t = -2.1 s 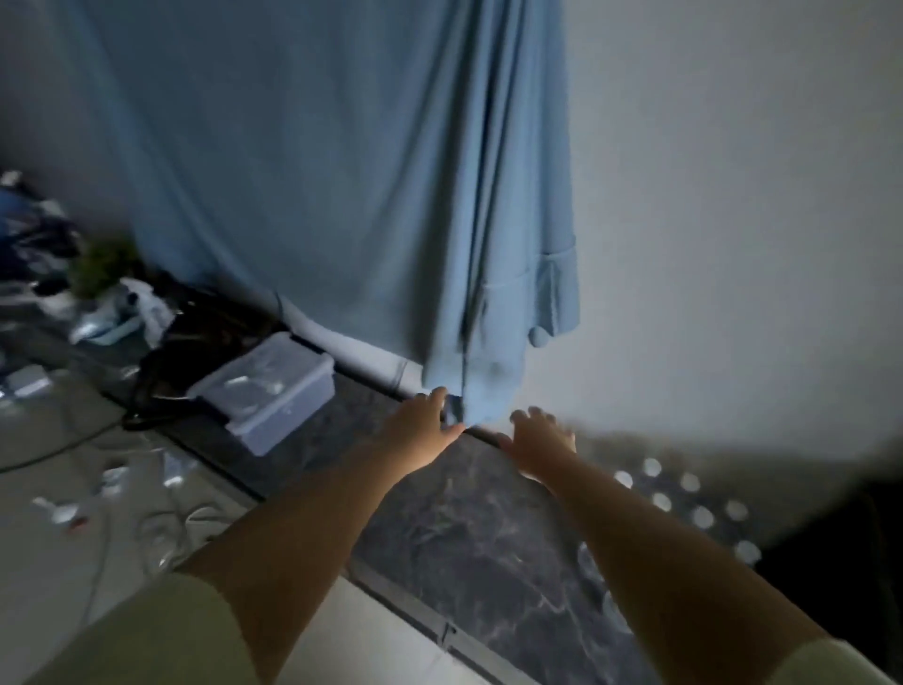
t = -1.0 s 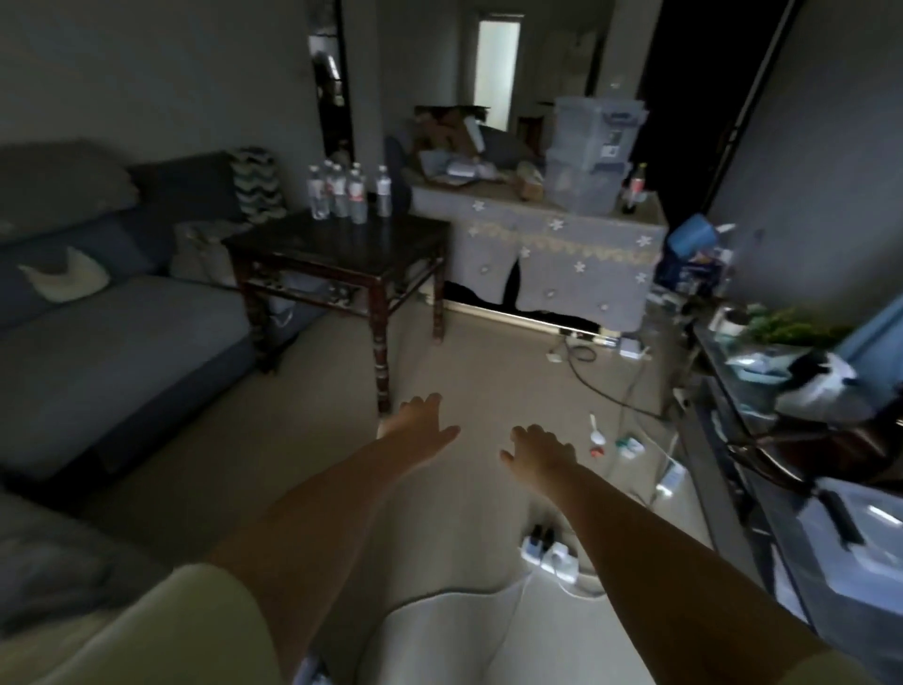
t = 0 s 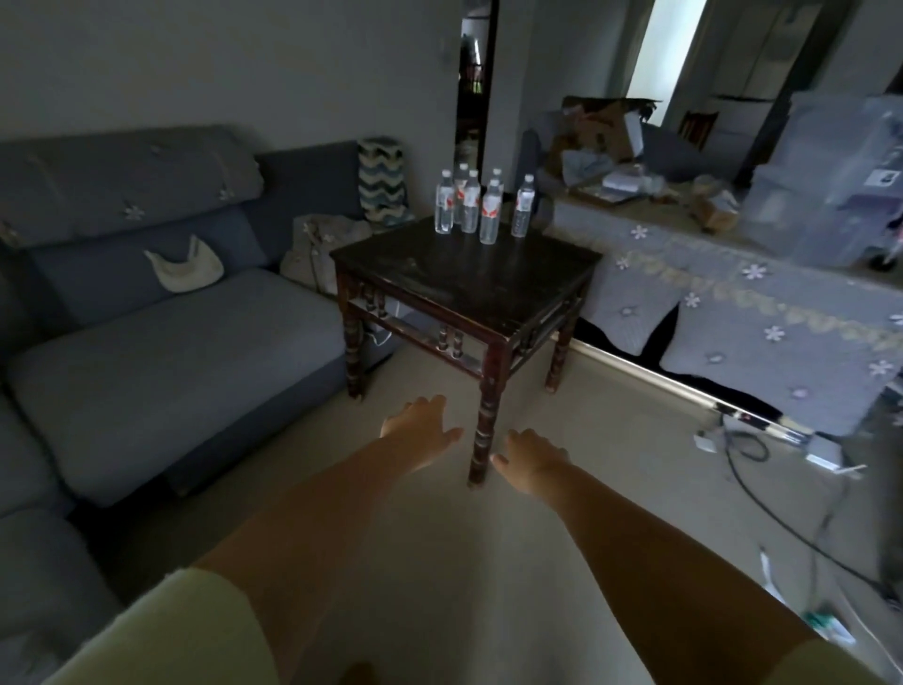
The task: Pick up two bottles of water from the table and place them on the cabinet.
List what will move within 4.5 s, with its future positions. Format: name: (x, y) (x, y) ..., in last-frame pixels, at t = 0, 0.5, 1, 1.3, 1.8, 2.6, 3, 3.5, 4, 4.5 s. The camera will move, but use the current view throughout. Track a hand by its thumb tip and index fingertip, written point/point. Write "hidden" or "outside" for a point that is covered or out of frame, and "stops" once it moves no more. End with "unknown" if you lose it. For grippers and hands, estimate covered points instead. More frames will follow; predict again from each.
clear water bottle with red label: (444, 203) (444, 203) (444, 203) (444, 203) (444, 203) (444, 206) (455, 216) (505, 236) (580, 259) (635, 310)
clear water bottle with red label: (490, 213) (490, 213) (490, 213) (490, 213) (490, 213) (491, 212) (495, 224) (544, 245) (619, 284) (630, 349)
left hand: (461, 426)/(442, 400) (378, 307)/(371, 295) (443, 259)/(436, 251) (463, 240)/(452, 234) (460, 228)/(449, 225) (453, 209)/(434, 208) (463, 217)/(454, 218) (514, 238)/(511, 237) (583, 264)/(588, 268) (623, 321)/(650, 322)
right hand: (491, 450)/(509, 440) (412, 324)/(426, 323) (473, 264)/(485, 269) (491, 239)/(501, 243) (490, 225)/(501, 223) (479, 221)/(496, 218) (484, 233)/(500, 231) (531, 255)/(550, 251) (599, 291)/(633, 296) (617, 349)/(648, 370)

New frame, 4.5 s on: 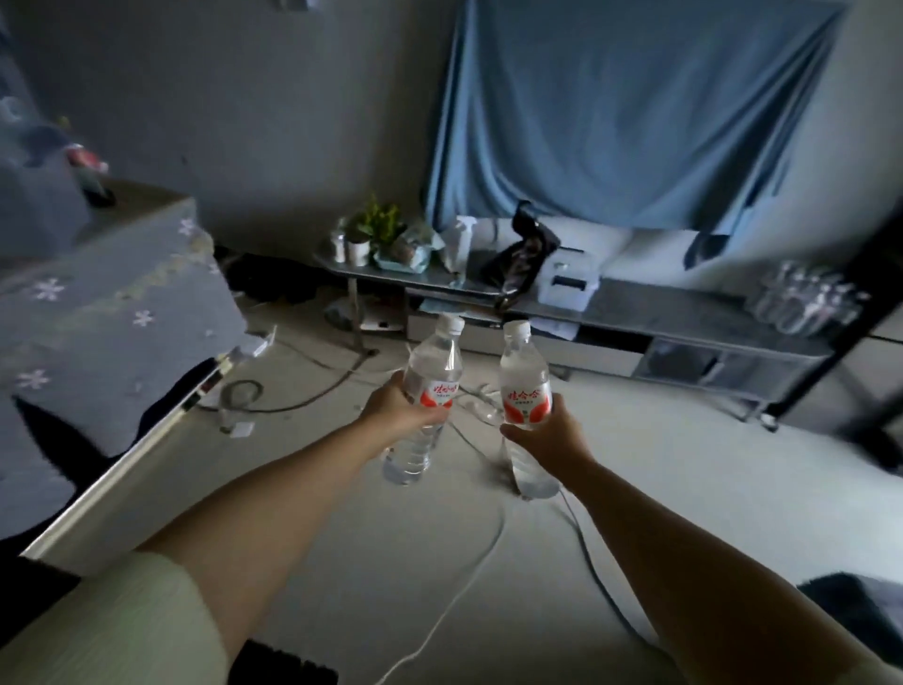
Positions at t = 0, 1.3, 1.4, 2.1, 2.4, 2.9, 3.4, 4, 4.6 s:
clear water bottle with red label: (426, 400) (791, 370) (797, 355) (871, 322) (886, 317) (865, 298) (847, 305) (829, 323) (830, 319)
clear water bottle with red label: (528, 410) outside outside outside outside outside (891, 313) (855, 330) (852, 331)
left hand: (454, 417)/(430, 389) (813, 385)/(789, 371) (819, 370)/(798, 358) (882, 335)/(875, 327) (901, 328)/(886, 322) (878, 306)/(862, 303) (857, 314)/(837, 311) (837, 329)/(814, 322) (838, 327)/(809, 320)
right hand: (499, 430)/(530, 400) (868, 409)/outside (871, 391)/outside outside outside outside (872, 316)/(891, 318) (841, 330)/(855, 333) (844, 334)/(861, 337)

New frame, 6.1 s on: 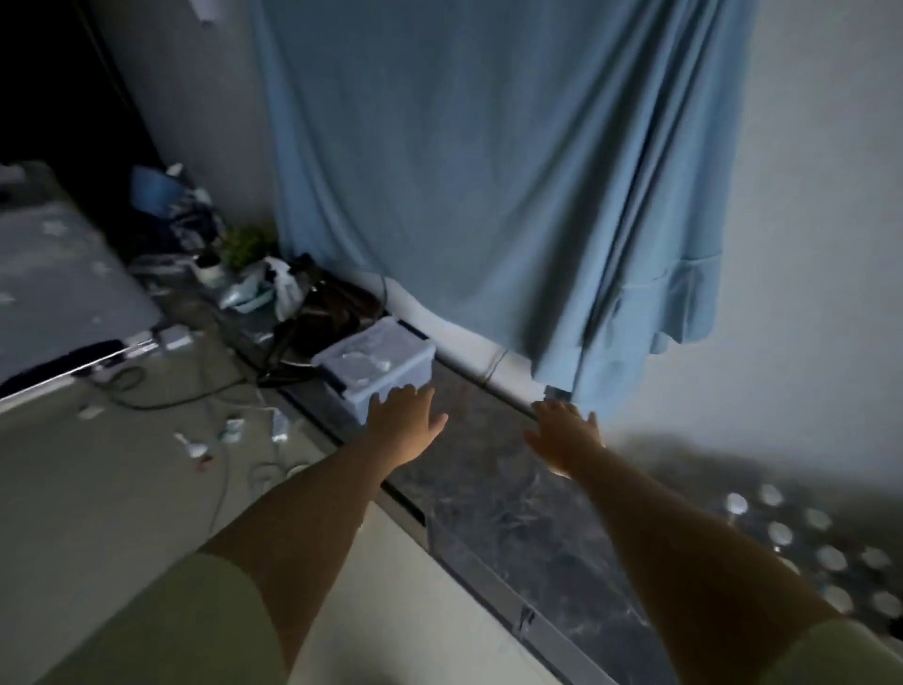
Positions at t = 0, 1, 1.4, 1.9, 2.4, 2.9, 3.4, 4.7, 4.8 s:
left hand: (444, 411)/(426, 392) outside outside outside unknown
right hand: (526, 428)/(533, 409) outside outside outside outside outside outside outside outside

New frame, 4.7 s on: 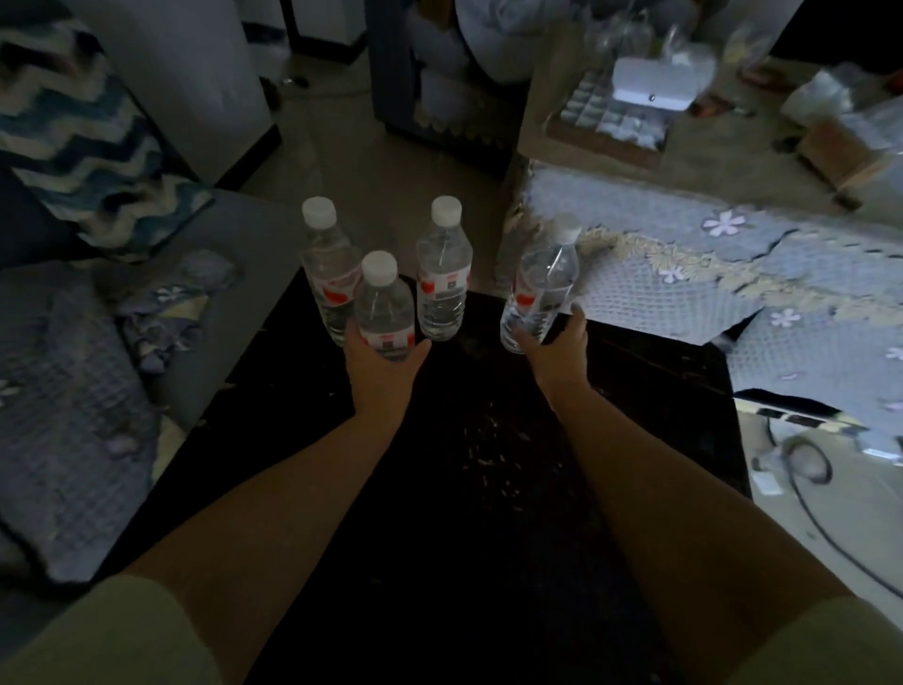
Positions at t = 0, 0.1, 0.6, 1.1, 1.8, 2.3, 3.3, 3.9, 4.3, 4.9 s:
clear water bottle with red label: (384, 318) (385, 304) (438, 328) (445, 483) outside hidden hidden hidden hidden hidden
clear water bottle with red label: (540, 287) (541, 284) (541, 318) (559, 489) outside hidden hidden hidden hidden hidden
left hand: (427, 342)/(363, 314) (423, 327)/(362, 300) (455, 351)/(428, 316) (465, 509)/(455, 456) outside unknown
right hand: (511, 328)/(569, 306) (508, 303)/(572, 281) (510, 324)/(552, 314) (518, 490)/(574, 476) outside unknown

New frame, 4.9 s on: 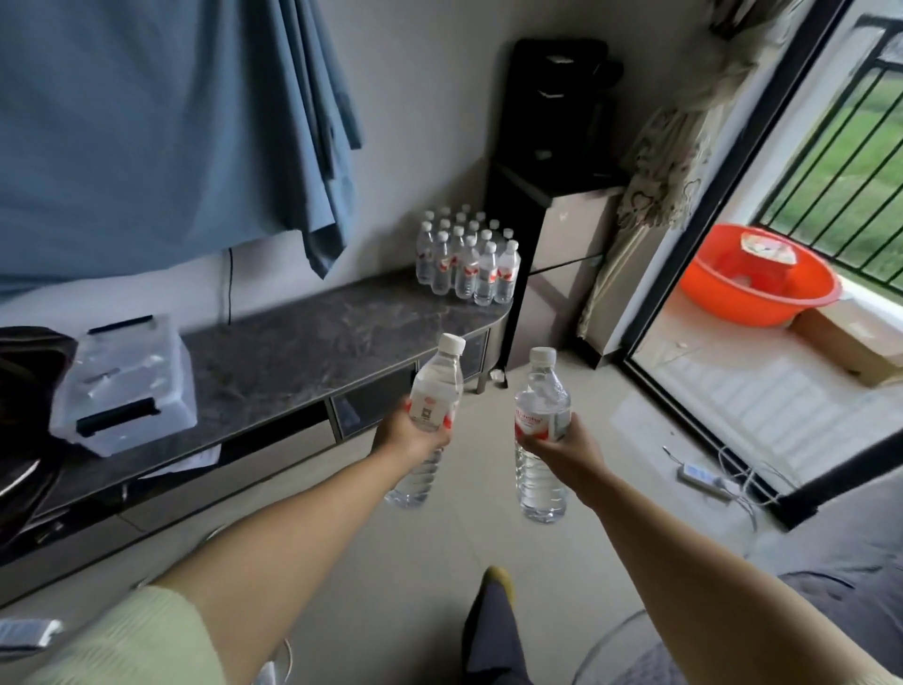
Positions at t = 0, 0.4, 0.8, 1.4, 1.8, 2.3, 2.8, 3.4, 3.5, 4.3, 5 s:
clear water bottle with red label: (427, 418) (444, 333) (431, 299) (394, 250) (408, 270) (418, 265) (420, 280) (423, 263) stops
clear water bottle with red label: (542, 435) (538, 332) (510, 295) (460, 249) (452, 268) (455, 271) (454, 283) (450, 274) stops
left hand: (457, 429)/(432, 410) (462, 340)/(444, 326) (452, 299)/(433, 293) (409, 249)/(392, 242) (419, 268)/(403, 267) (430, 268)/(416, 260) (430, 281)/(416, 273) (437, 225)/(428, 214) (445, 211)/(438, 201) (442, 144)/(434, 135) (359, 182)/(337, 176)
right hand: (517, 435)/(527, 433) (517, 334)/(523, 328) (491, 296)/(502, 297) (443, 250)/(461, 251) (438, 271)/(456, 272) (443, 274)/(459, 275) (443, 283)/(464, 288) (457, 241)/(476, 242) (466, 224)/(482, 225) (470, 146)/(475, 140) (380, 169)/(372, 160)

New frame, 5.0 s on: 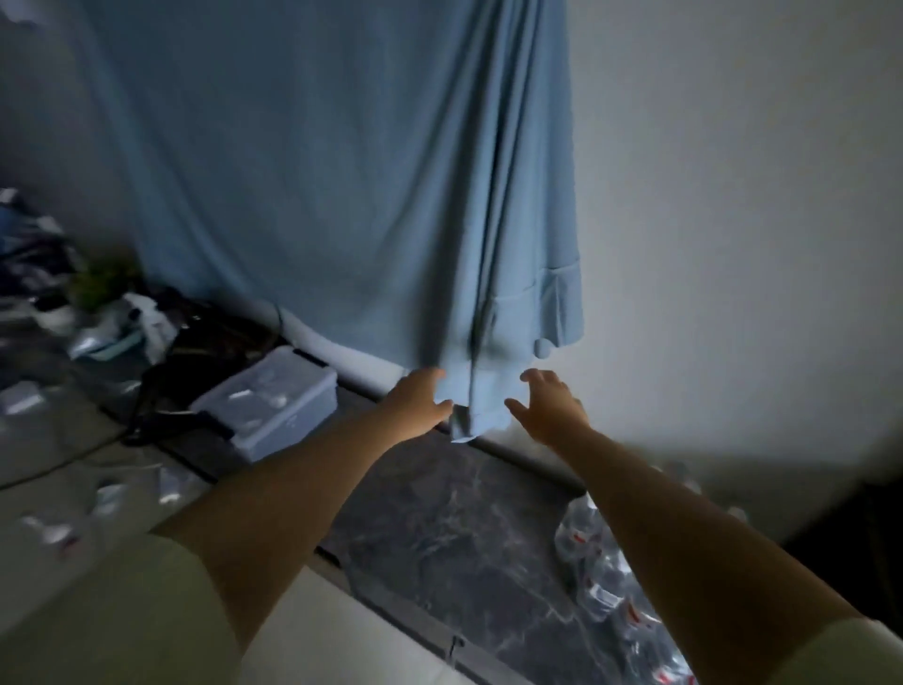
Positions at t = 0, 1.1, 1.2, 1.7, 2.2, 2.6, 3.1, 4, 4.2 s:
right hand: (507, 398)/(522, 375) outside unknown

